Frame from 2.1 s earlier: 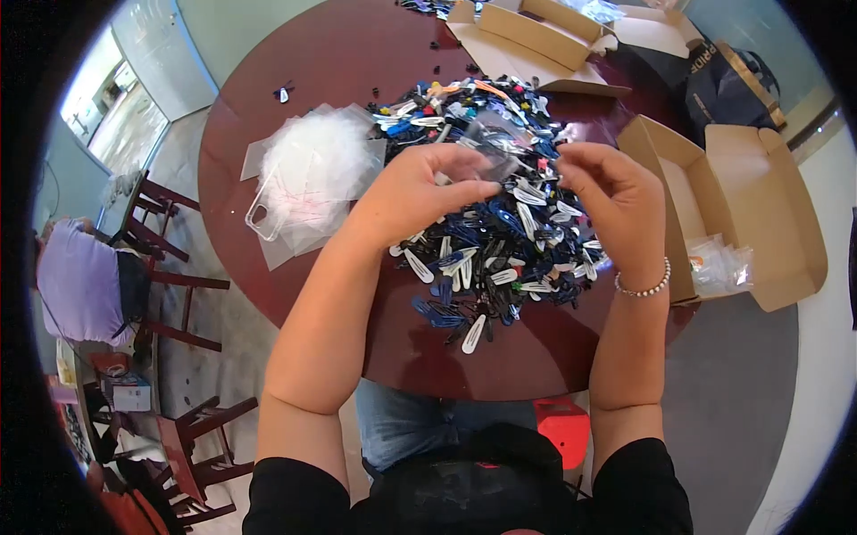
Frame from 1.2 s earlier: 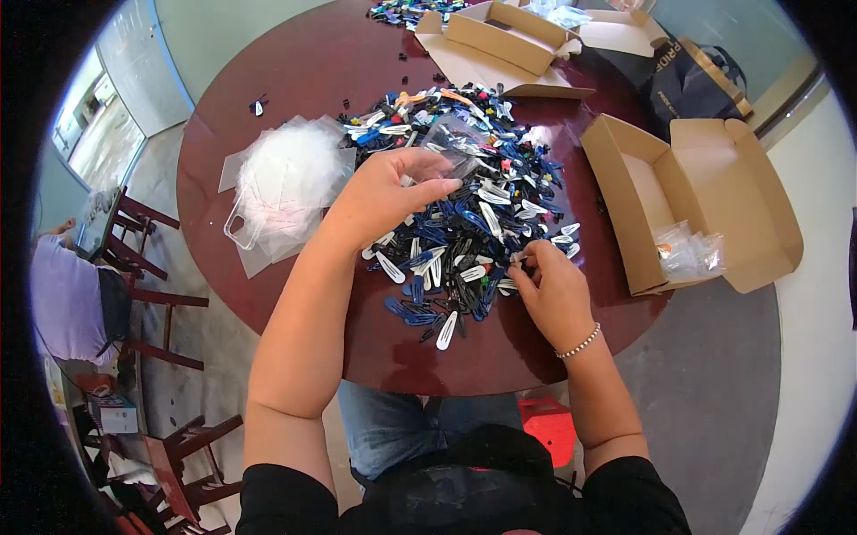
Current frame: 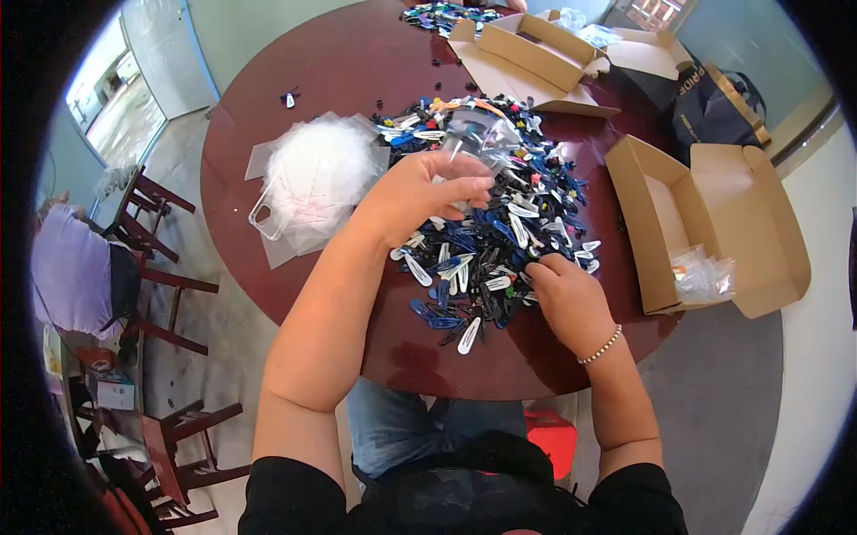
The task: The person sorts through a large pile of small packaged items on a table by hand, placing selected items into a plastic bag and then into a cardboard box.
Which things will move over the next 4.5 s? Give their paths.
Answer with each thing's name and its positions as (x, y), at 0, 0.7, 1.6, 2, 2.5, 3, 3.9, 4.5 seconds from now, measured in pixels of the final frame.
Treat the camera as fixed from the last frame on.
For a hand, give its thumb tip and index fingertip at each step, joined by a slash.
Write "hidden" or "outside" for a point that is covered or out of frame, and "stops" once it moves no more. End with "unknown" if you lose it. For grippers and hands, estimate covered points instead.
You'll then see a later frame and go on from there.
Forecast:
clear plastic bag with small clips: (479, 142) (511, 171) (552, 192) (691, 212) (701, 270) (722, 277) (694, 279) (697, 280)
small black claw clip: (532, 272) (553, 184) hidden hidden hidden hidden hidden hidden
left hand: (485, 185)/(485, 176) (501, 216)/(504, 202) (496, 191)/(499, 190) (495, 195)/(496, 190) (491, 199)/(493, 192) (489, 199)/(492, 190) (489, 203)/(492, 191) (500, 204)/(499, 197)
right hand: (536, 284)/(533, 272) (558, 199)/(558, 176) (589, 180)/(587, 176) (720, 210)/(718, 208) (693, 276)/(698, 273) (681, 269)/(670, 248) (685, 284)/(672, 269) (680, 272)/(676, 242)

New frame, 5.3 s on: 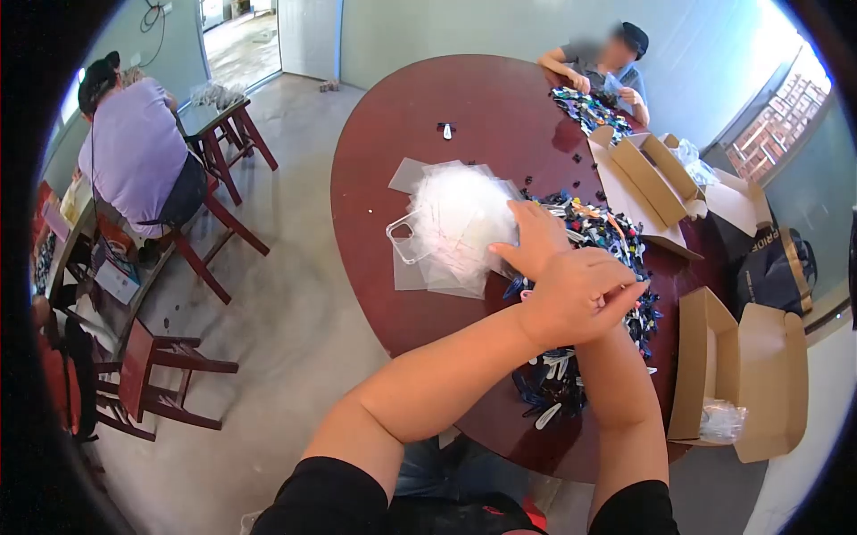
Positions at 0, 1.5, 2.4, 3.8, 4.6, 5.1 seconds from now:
small clear plastic bag: hidden (606, 257) (644, 307) (602, 328) (608, 327) (597, 267)
left hand: (637, 290)/(627, 289) (607, 268)/(603, 273) (611, 315)/(616, 309) (595, 334)/(626, 305) (602, 344)/(628, 309) (600, 299)/(602, 268)
right hand: (496, 246)/(512, 203) (627, 307)/(646, 288) (640, 320)/(648, 311) (593, 345)/(597, 324) (596, 343)/(604, 328) (652, 312)/(654, 300)

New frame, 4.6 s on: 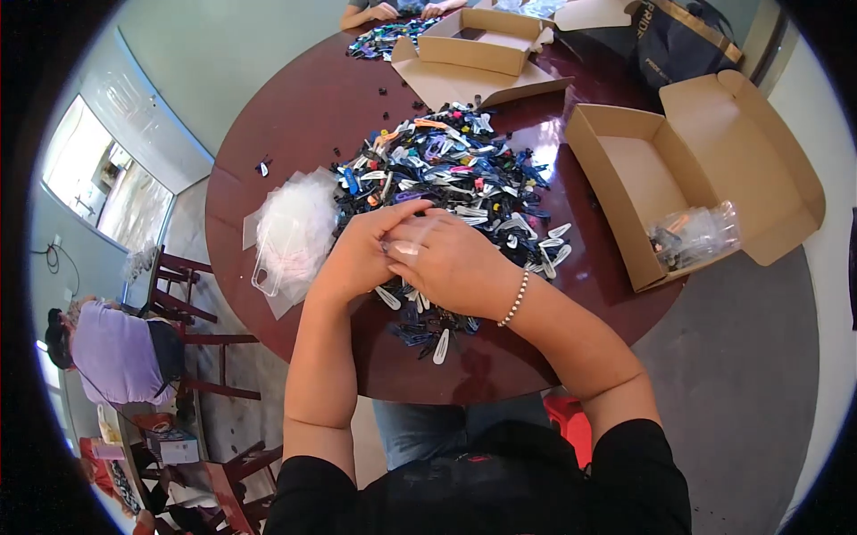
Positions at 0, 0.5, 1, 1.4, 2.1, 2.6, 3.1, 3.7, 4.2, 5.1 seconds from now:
small clear plastic bag: (406, 243) (377, 193) (391, 205) (401, 207) (399, 208) (401, 206) (400, 205) (403, 207) (412, 222) (376, 180)
white snap hair clip: hidden hidden hidden hidden hidden (482, 177) (487, 179) (493, 161) (455, 170) (383, 191)
left hand: (423, 258)/(429, 207) (400, 218)/(390, 187) (410, 224)/(407, 191) (415, 230)/(413, 197) (417, 228)/(415, 201) (416, 224)/(411, 199) (417, 223)/(413, 199) (418, 228)/(414, 200) (435, 254)/(439, 225) (396, 201)/(401, 186)
right hand: (395, 269)/(389, 251) (492, 180)/(488, 166) (471, 201)/(472, 185) (463, 202)/(444, 178) (499, 165)/(490, 162) (491, 164)/(484, 155) (492, 163)/(486, 164) (509, 139)/(499, 140) (430, 213)/(416, 198) (427, 230)/(415, 221)

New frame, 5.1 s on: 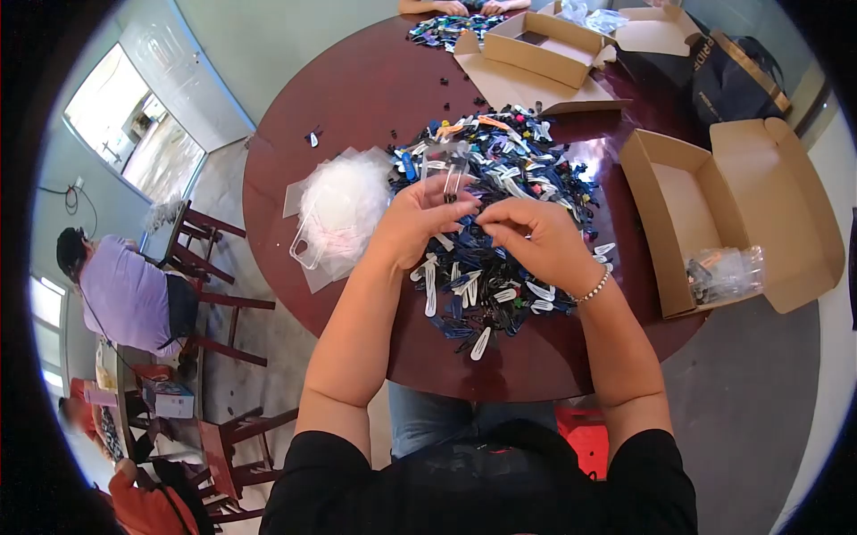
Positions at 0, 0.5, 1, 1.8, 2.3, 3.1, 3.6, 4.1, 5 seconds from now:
small clear plastic bag: (446, 171) (470, 197) (468, 189) (455, 183) (478, 210) (439, 172) (445, 172) (446, 172) (452, 180)
small black claw clip: hidden hidden hidden (508, 232) (510, 198) hidden hidden hidden hidden
small black claw clip: hidden hidden hidden hidden hidden hidden hidden (515, 267) (516, 194)
left hand: (464, 196)/(468, 182) (482, 224)/(479, 191) (483, 220)/(476, 181) (472, 211)/(468, 186) (488, 241)/(494, 203) (461, 197)/(456, 179) (464, 202)/(462, 183) (465, 202)/(461, 183) (470, 208)/(467, 188)
right hand: (493, 230)/(482, 219) (478, 222)/(483, 209) (505, 204)/(507, 194) (517, 242)/(508, 227) (513, 206)/(514, 185) (496, 254)/(493, 241) (511, 218)/(505, 209) (526, 276)/(514, 260) (524, 203)/(516, 191)

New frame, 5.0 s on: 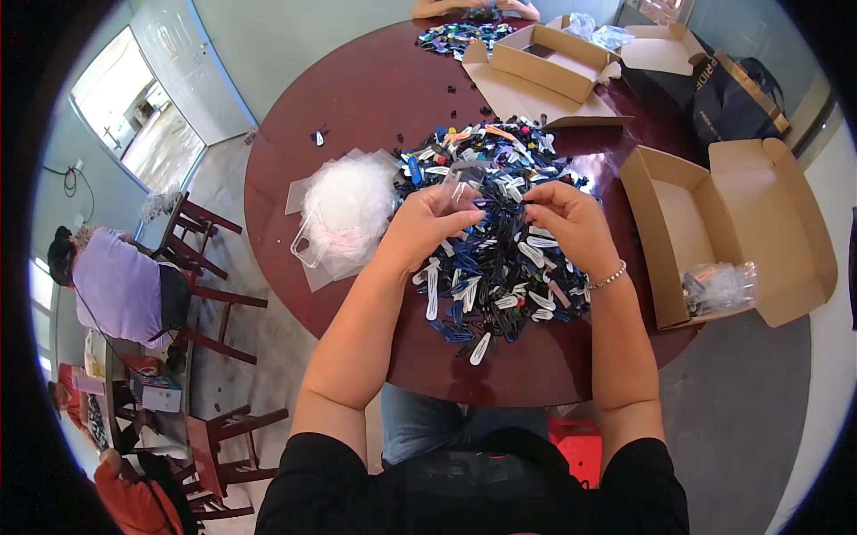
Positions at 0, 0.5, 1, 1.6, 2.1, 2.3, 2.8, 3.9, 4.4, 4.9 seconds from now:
small clear plastic bag: (461, 186) (483, 221) (496, 197) (506, 204) (513, 201) (531, 197) (519, 205) (500, 234) (507, 229) (474, 190)
white snap hair clip: (453, 189) hidden hidden (514, 192) (513, 194) (516, 198) hidden hidden hidden hidden
left hand: (477, 215)/(474, 195) (499, 257)/(507, 220) (488, 227)/(493, 214) (489, 253)/(500, 221) (491, 250)/(503, 223) (485, 242)/(491, 207) (492, 255)/(500, 222) (496, 279)/(521, 247) (495, 266)/(509, 240) (488, 230)/(493, 210)
right hand: (529, 212)/(523, 201) (511, 223)/(517, 206) (521, 218)/(517, 198) (509, 223)/(507, 214) (513, 223)/(517, 219) (539, 213)/(544, 210) (521, 231)/(526, 227) (492, 249)/(491, 239) (505, 242)/(499, 222) (602, 230)/(603, 217)

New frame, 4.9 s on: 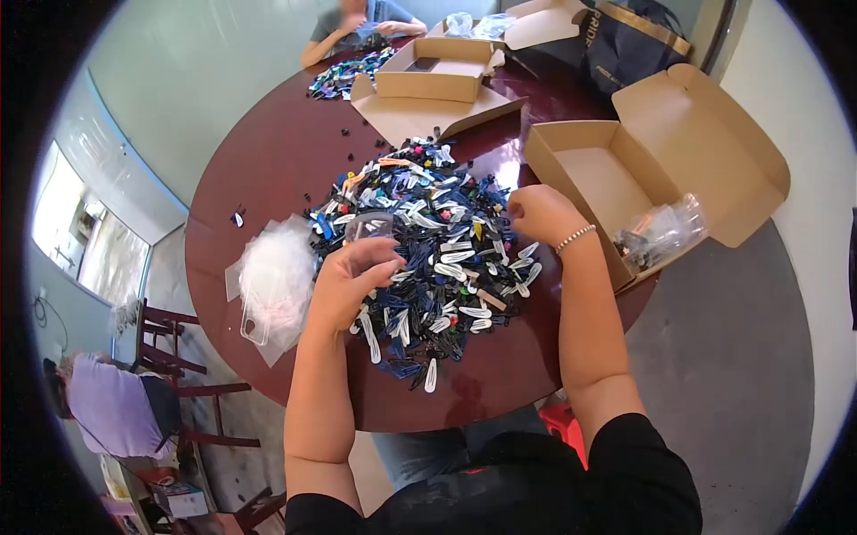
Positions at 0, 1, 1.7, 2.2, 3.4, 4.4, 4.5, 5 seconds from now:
small clear plastic bag: (370, 233) (361, 228) (358, 222) (347, 219) (338, 218) (326, 214) stops
pile of assorted hair clips: (426, 251) (426, 251) (426, 251) (426, 251) (416, 253) (406, 242) stops
left hand: (392, 266)/(394, 245) (380, 255)/(384, 241) (375, 252)/(381, 238) (368, 246)/(372, 233) (350, 238)/(357, 229) stops
right hand: (517, 222)/(514, 209) (496, 163)/(492, 155) (471, 167)/(470, 164) (517, 240)/(517, 232) (396, 213)/(394, 193) (416, 339)/(388, 296) (407, 317)/(382, 280) (385, 220)/(390, 202)

